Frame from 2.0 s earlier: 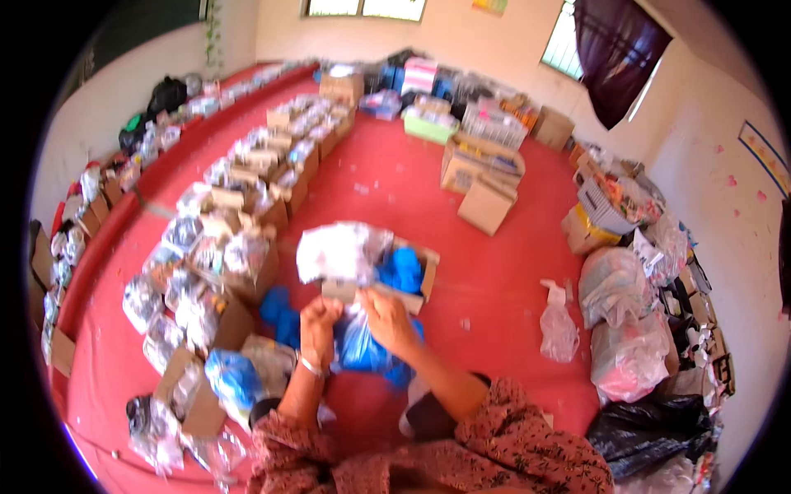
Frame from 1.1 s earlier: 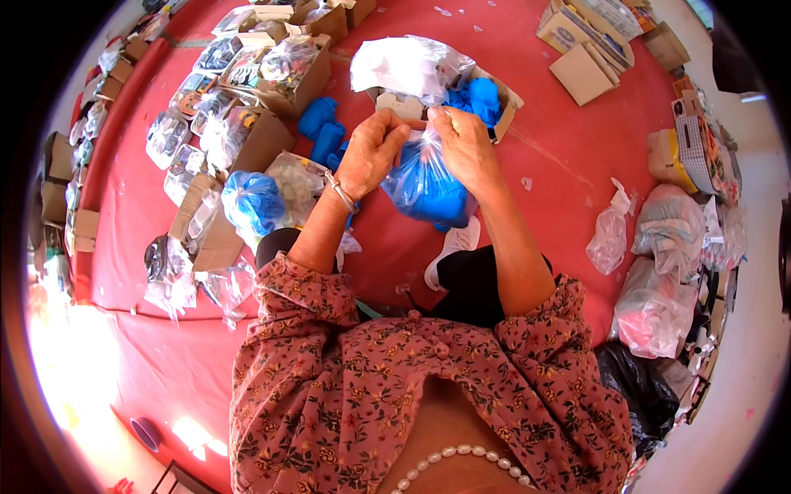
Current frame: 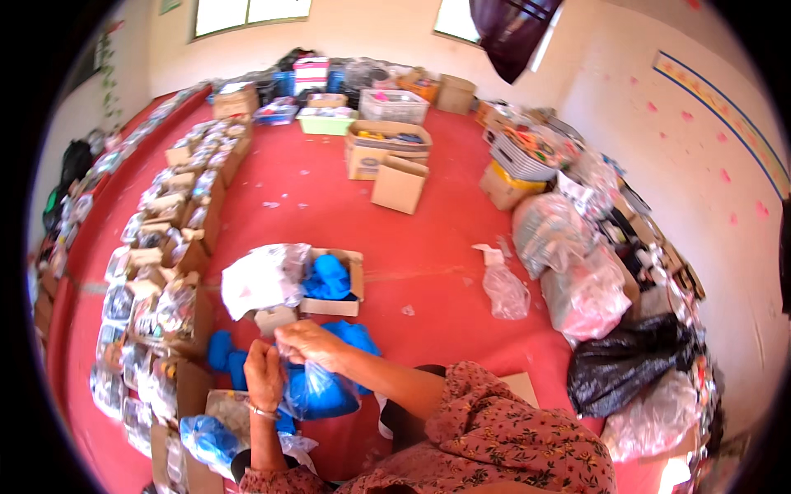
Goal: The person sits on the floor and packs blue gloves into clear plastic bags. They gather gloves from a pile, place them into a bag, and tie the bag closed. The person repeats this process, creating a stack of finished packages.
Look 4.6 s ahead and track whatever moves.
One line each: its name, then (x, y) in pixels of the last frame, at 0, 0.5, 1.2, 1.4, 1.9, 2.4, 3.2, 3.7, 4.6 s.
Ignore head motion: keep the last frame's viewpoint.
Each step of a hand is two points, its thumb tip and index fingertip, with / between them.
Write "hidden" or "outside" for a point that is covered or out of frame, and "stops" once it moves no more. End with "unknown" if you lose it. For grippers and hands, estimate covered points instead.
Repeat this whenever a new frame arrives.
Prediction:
clear plastic bag filled with blue gloves: (319, 389) (312, 379) (297, 390) (301, 387) (311, 380) (310, 381) (316, 381) (300, 377) (287, 374)
left hand: (273, 347)/(274, 359) (280, 351)/(276, 352) (252, 347)/(254, 351) (254, 344)/(258, 347) (292, 360)/(283, 353) (283, 359)/(278, 357) (275, 354)/(273, 361) (264, 349)/(267, 358) (272, 359)/(273, 366)
right hand: (278, 327)/(283, 346) (277, 319)/(280, 341) (268, 339)/(283, 361) (271, 338)/(284, 358) (268, 338)/(286, 354) (268, 337)/(282, 355) (265, 336)/(272, 351) (277, 350)/(272, 332) (278, 353)/(274, 351)

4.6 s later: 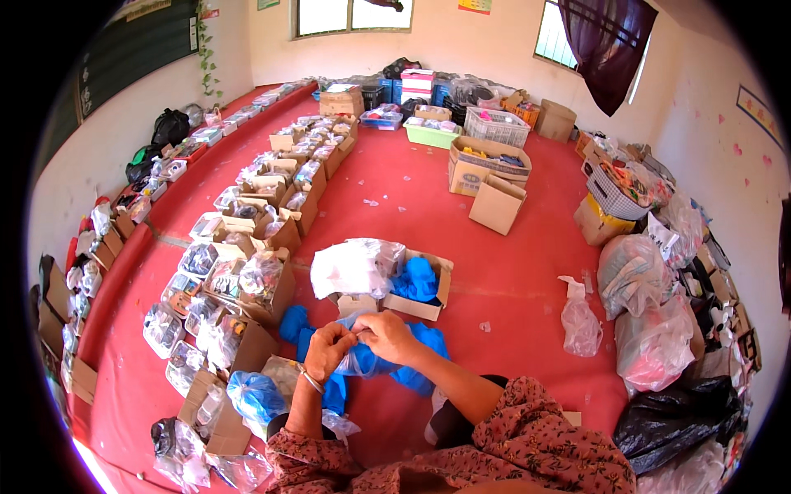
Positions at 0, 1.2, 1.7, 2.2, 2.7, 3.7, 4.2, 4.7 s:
clear plastic bag filled with blue gloves: (362, 353) (374, 360) (373, 356) (410, 451) (397, 436) (377, 449) (380, 449) (377, 437)
left hand: (353, 336)/(351, 343) (354, 338)/(353, 345) (354, 331)/(347, 334) (378, 419)/(372, 418) (380, 428)/(376, 424) (341, 419)/(342, 401) (355, 427)/(353, 420) (345, 407)/(341, 408)
right hand: (360, 332)/(357, 329) (356, 326)/(366, 326) (354, 315)/(364, 315) (384, 400)/(389, 401) (395, 423)/(399, 419) (380, 421)/(384, 419) (380, 427)/(386, 423) (398, 459)/(400, 456)

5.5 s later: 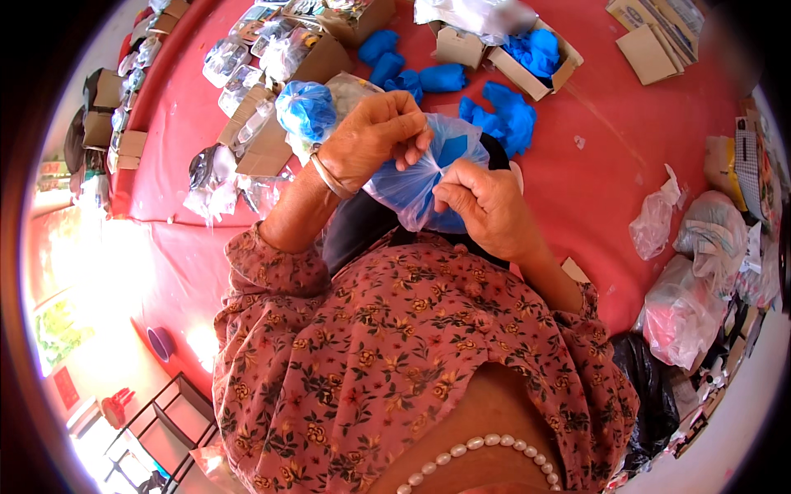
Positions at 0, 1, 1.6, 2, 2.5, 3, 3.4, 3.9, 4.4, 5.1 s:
clear plastic bag filled with blue gloves: (426, 173) (445, 182) (444, 178) (433, 171) (430, 173) (444, 180) (441, 180) (447, 173) stops
left hand: (425, 112)/(416, 127) (445, 155)/(447, 153) (439, 133)/(434, 144) (423, 117)/(434, 103) (421, 113)/(433, 101) (455, 125)/(479, 109) (473, 111)/(487, 97) (439, 148)/(433, 146) (436, 154)/(433, 148) (440, 148)/(435, 149)
right hand: (439, 189)/(451, 199) (454, 130)/(452, 136) (444, 160)/(441, 154) (444, 152)/(447, 149) (448, 161)/(446, 161) (447, 146)/(448, 148) (451, 148)/(449, 156) (456, 137)/(455, 151) (450, 143)/(452, 148) (448, 148)/(456, 146)

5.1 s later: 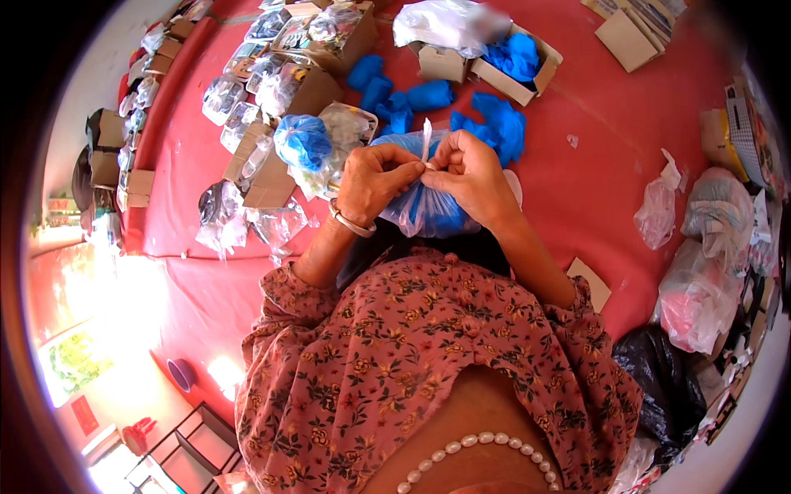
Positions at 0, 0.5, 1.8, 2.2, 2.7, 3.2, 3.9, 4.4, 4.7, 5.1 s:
left hand: (421, 166)/(418, 167) (421, 166)/(417, 167) (420, 174)/(417, 175) (419, 173)/(416, 176) (415, 169)/(414, 172) (417, 173)/(416, 171) (421, 174)/(416, 169) (432, 180)/(429, 174) (427, 176)/(424, 171) (410, 165)/(410, 161)
right hand: (428, 165)/(436, 161) (435, 167)/(429, 157) (433, 175)/(432, 167) (431, 182)/(429, 178) (448, 169)/(448, 164) (434, 175)/(436, 168) (434, 177)/(441, 171) (440, 175)/(449, 173) (439, 174)/(447, 171) (446, 181)/(451, 178)

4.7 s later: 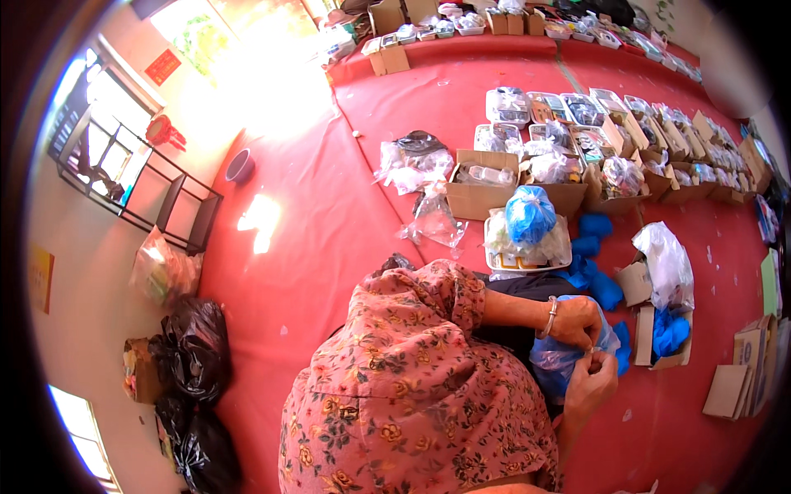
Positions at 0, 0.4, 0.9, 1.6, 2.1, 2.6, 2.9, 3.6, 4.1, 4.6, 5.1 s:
clear plastic bag filled with blue gloves: (569, 352) (569, 355) (578, 349) (593, 356) (638, 331) (622, 332) (620, 308) (502, 217) (467, 250) (488, 256) (552, 192)
left hand: (586, 349)/(586, 344) (586, 333)/(587, 330) (569, 320)/(591, 292) (595, 297)/(599, 307) (624, 309)/(635, 316) (627, 326)/(624, 285) (624, 303)/(642, 278) (490, 205)/(493, 198) (461, 242)/(469, 235) (479, 232)/(492, 242) (530, 177)/(529, 164)
right hand: (590, 356)/(594, 360) (587, 363)/(592, 366) (586, 378)/(611, 368) (567, 384)/(619, 364) (602, 355)/(653, 355) (652, 344)/(674, 319) (648, 310)/(670, 291) (660, 351)/(657, 347) (655, 346)/(652, 343) (676, 371)/(675, 367) (672, 360)/(669, 353)

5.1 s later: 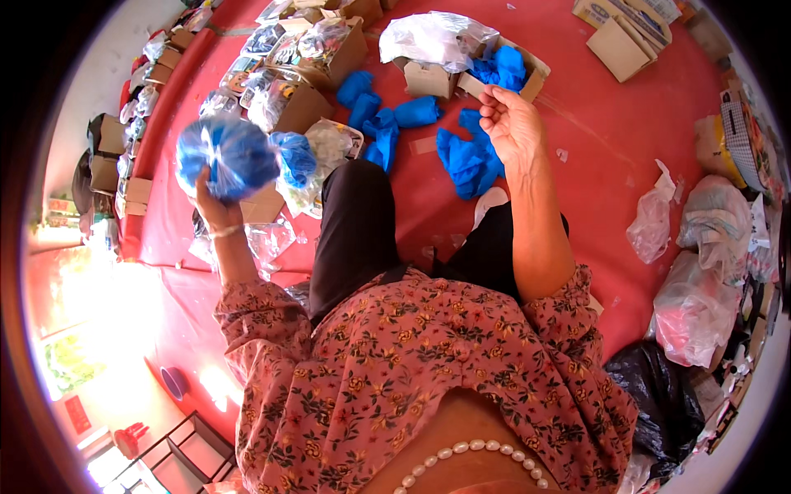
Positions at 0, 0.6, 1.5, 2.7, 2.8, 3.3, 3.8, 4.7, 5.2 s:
clear plastic bag filled with blue gloves: (226, 158) (421, 104) (398, 202) (390, 199) stops
empty clear plastic bag: hidden (356, 200) (356, 200) (367, 153) (379, 128) (416, 92) (399, 100) (401, 113) (372, 105)
left hand: (212, 170)/(211, 160) (398, 68)/(400, 41) (300, 87)/(313, 84) (306, 74)/(314, 69) (327, 76)/(327, 67) (373, 89)/(384, 87) (374, 79)/(382, 80) (379, 83)/(378, 98) (348, 65)/(352, 82)
right hand: (496, 88)/(487, 87) (443, 95)/(434, 86) (414, 201)/(418, 202) (390, 126)/(389, 128) (399, 101)/(397, 105) (467, 56)/(456, 57) (398, 87)/(418, 90) (435, 87)/(432, 86) (395, 123)/(400, 119)

